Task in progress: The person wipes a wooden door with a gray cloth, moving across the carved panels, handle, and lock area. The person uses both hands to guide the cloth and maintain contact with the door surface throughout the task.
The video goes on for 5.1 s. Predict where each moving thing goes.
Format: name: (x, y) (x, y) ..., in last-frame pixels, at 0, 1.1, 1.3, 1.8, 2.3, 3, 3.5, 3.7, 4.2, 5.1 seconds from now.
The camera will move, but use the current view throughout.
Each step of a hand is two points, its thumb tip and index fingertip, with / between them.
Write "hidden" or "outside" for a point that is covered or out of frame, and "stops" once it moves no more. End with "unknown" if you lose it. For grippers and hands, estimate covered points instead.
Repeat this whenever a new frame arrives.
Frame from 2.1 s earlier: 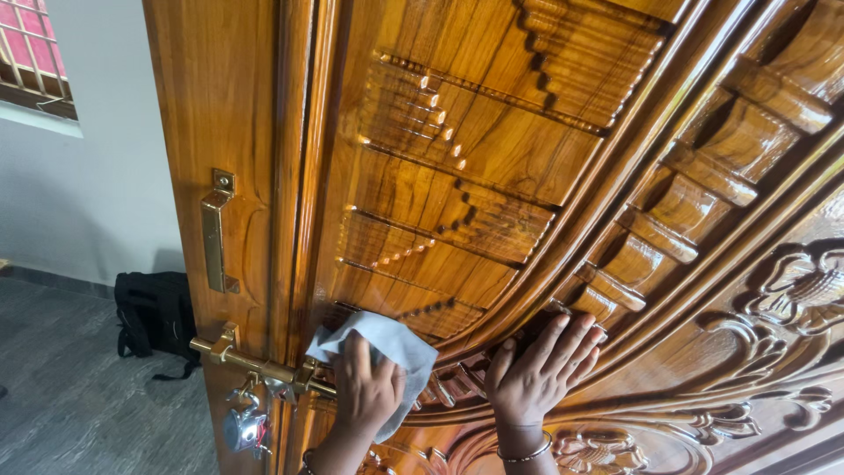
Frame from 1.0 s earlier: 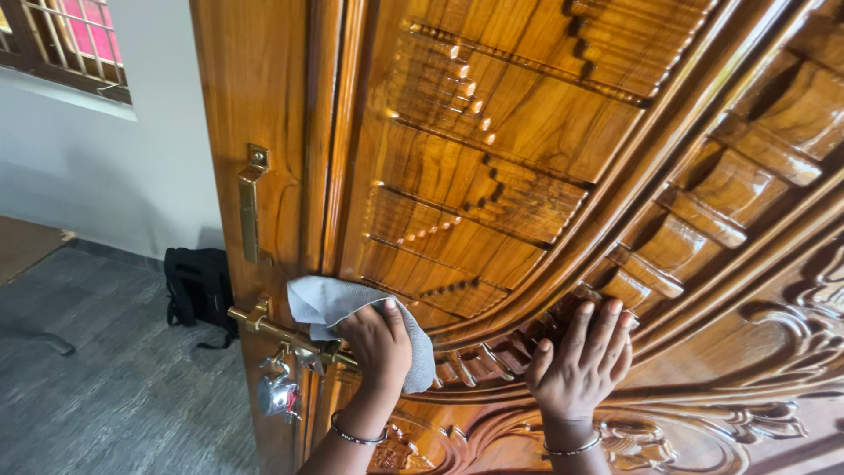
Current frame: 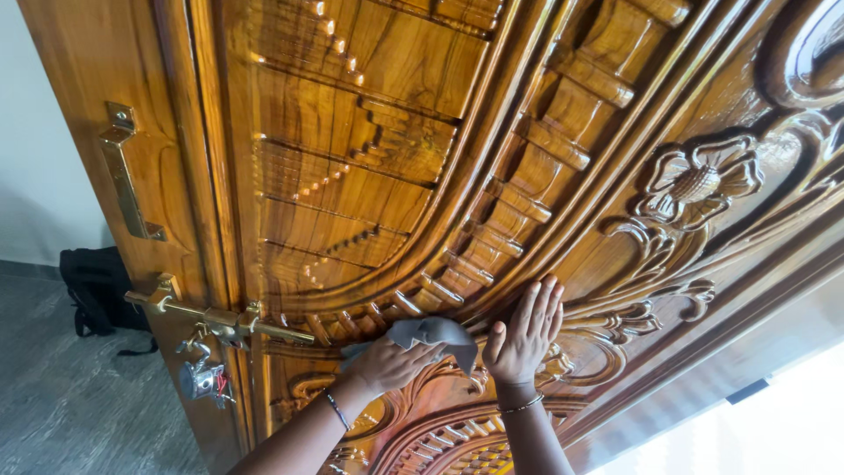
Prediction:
gray cloth: (425, 339) (599, 274) (682, 215) (623, 305) (737, 236) (766, 164) (836, 178) (786, 209) (785, 95) (840, 189)
left hand: (431, 363)/(445, 339) (612, 293)/(625, 265) (701, 239)/(721, 193) (628, 332)/(659, 308) (745, 260)/(776, 211) (795, 173)/(832, 126) (837, 220)/outside (760, 220)/(831, 191) (793, 130)/(836, 48) (843, 237)/outside
right hand: (502, 320)/(540, 281) (634, 320)/(680, 278) (622, 302)/(680, 280) (662, 307)/(709, 279) (711, 318)/(764, 290) (835, 244)/outside (840, 246)/outside outside (841, 247)/outside outside

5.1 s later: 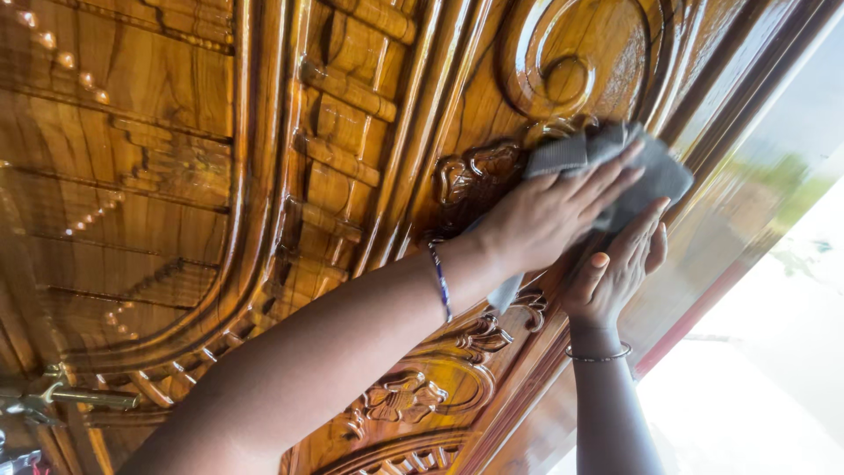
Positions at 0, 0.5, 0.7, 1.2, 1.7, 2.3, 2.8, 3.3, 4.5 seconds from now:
gray cloth: (607, 178) (515, 115) (446, 131) (361, 116) (249, 54) outside outside outside outside
left hand: (615, 223)/(642, 161) (516, 117)/(545, 73) (456, 153)/(478, 100) (370, 117)/(380, 49) (295, 50)/outside outside outside outside outside
right hand: (601, 254)/(663, 198) (609, 254)/(655, 197) (604, 248)/(661, 199) (404, 199)/(448, 141) (154, 161)/(240, 48) outside (152, 1)/outside outside outside

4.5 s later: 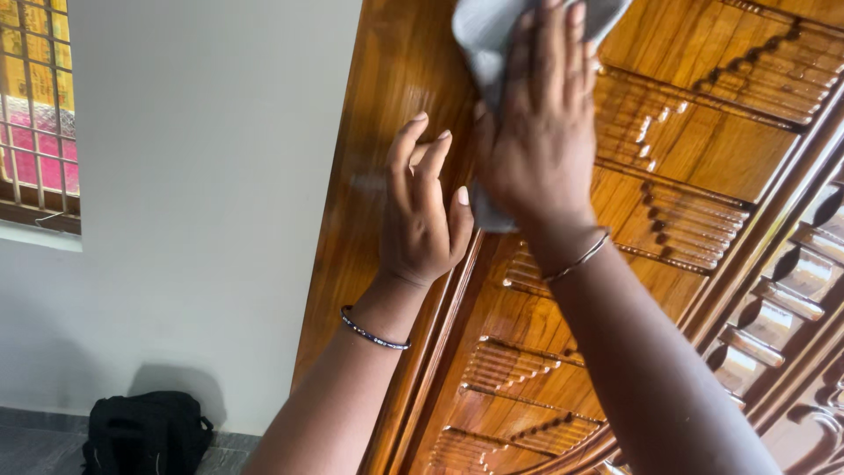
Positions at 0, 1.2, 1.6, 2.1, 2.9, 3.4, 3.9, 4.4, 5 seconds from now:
gray cloth: (514, 59) (395, 190) (343, 302) (391, 369) (401, 374) (320, 405) (374, 406) (329, 389) (364, 408)
left hand: (459, 183)/(442, 130) (378, 241)/(354, 207) (363, 368)/(345, 320) (392, 357)/(365, 344) (403, 340)/(361, 317) (292, 397)/(269, 374) (380, 386)/(351, 365) (318, 379)/(295, 345) (372, 403)/(345, 378)
right hand: (488, 97)/(536, 14) (384, 261)/(385, 192) (392, 352)/(372, 282) (460, 337)/(452, 288) (439, 343)/(436, 296) stops

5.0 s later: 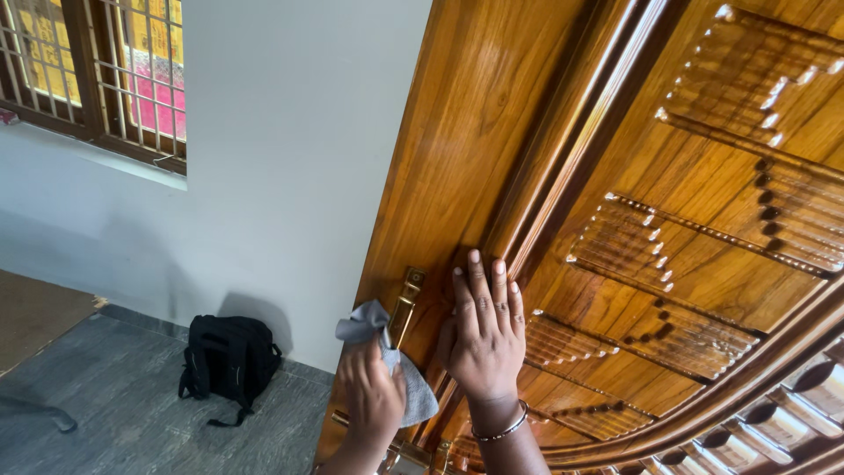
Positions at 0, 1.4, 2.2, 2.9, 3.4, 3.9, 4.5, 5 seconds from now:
gray cloth: (389, 359) (406, 412) (456, 451) (536, 300) (545, 239) (422, 277) (610, 209) (625, 278)
left hand: (396, 356)/(375, 330) (415, 434)/(407, 417) (450, 450)/(449, 433) (399, 309)/(388, 274) (393, 316)/(381, 280) (394, 324)/(384, 284) (380, 323)/(373, 286) (409, 323)/(388, 290)
right hand: (461, 310)/(461, 265) (465, 306)/(463, 264) (492, 439)/(480, 406) (510, 306)/(554, 278) (525, 269)/(518, 255) (433, 324)/(408, 291) (600, 241)/(641, 193) (604, 298)/(634, 255)

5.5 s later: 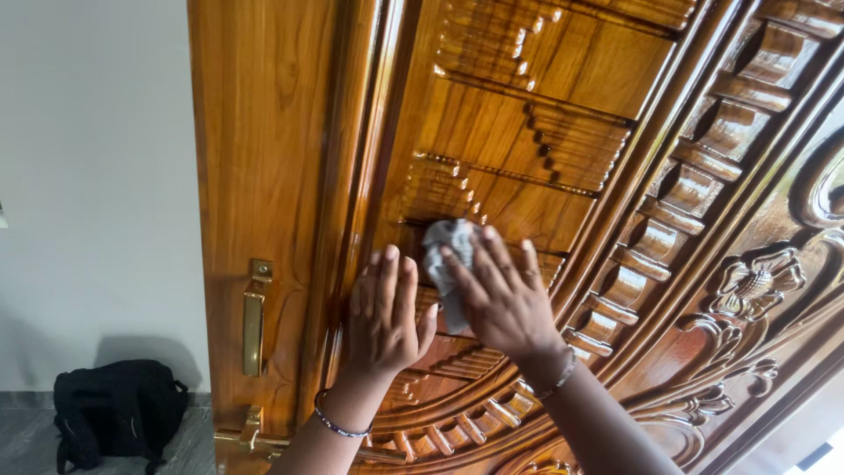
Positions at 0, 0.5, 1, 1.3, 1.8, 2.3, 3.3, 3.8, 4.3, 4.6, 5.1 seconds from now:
gray cloth: (451, 261) (545, 168) (689, 118) (593, 182) (661, 177) (588, 246) outside outside outside outside outside
left hand: (432, 299)/(407, 253) (430, 302)/(409, 256) (447, 320)/(410, 262) (486, 300)/(433, 248) (569, 333)/(536, 275) (649, 88)/outside (602, 83)/(549, 1) (575, 83)/(531, 7) (567, 89)/(525, 7) (581, 95)/(561, 6) (612, 99)/outside
right hand: (457, 293)/(449, 247) (506, 219)/(511, 179) (657, 164)/(667, 122) (584, 232)/(574, 198) (667, 210)/(652, 202) (611, 282)/(589, 260) outside outside unknown

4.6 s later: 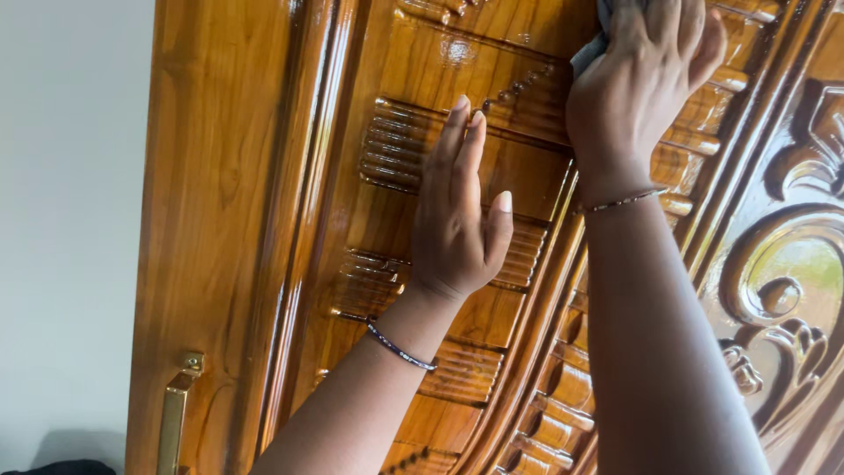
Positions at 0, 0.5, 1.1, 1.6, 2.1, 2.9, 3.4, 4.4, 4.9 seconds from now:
gray cloth: (600, 33) outside outside outside outside outside outside outside outside
left hand: (501, 187)/(474, 115) (532, 189)/(530, 106) (734, 87)/outside (742, 99)/(758, 16) (747, 93)/(773, 12) outside outside outside outside
right hand: (638, 52)/outside (791, 23)/outside outside outside outside outside outside (840, 337)/(838, 300) outside

